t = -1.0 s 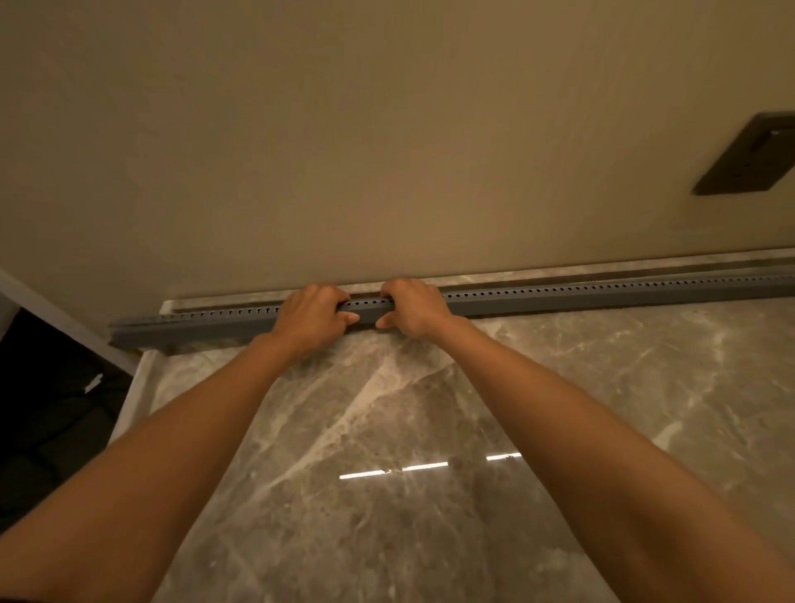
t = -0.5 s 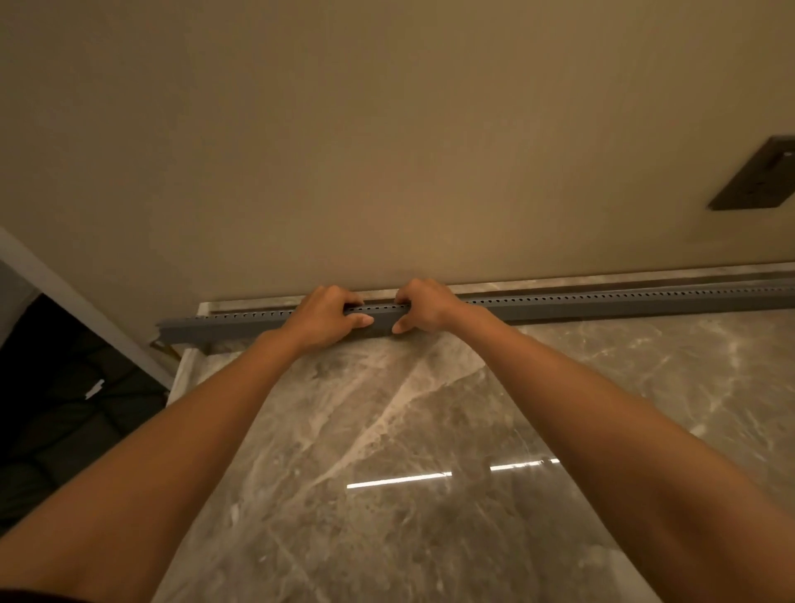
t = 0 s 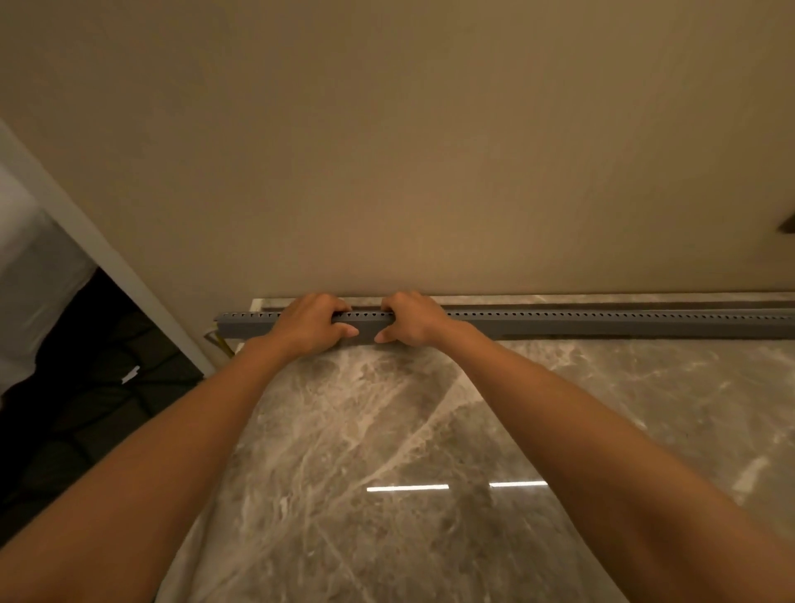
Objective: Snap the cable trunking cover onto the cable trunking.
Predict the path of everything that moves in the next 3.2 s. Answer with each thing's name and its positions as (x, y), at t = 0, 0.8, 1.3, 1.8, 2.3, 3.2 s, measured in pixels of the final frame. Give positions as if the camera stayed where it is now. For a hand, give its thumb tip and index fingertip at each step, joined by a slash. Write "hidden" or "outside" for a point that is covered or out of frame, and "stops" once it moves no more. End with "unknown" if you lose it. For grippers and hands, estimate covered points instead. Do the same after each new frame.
long gray cable trunking with cover: (547, 323) (519, 324) (513, 322) (551, 320) (555, 326) (601, 317)
left hand: (357, 328)/(349, 318) (281, 330)/(282, 312) (280, 324)/(280, 314) (344, 326)/(342, 308) (469, 329)/(458, 307) (635, 340)/(646, 331)
right hand: (372, 336)/(387, 321) (315, 335)/(331, 327) (312, 332)/(327, 319) (428, 325)/(426, 301) (579, 328)/(568, 312) outside/(787, 301)

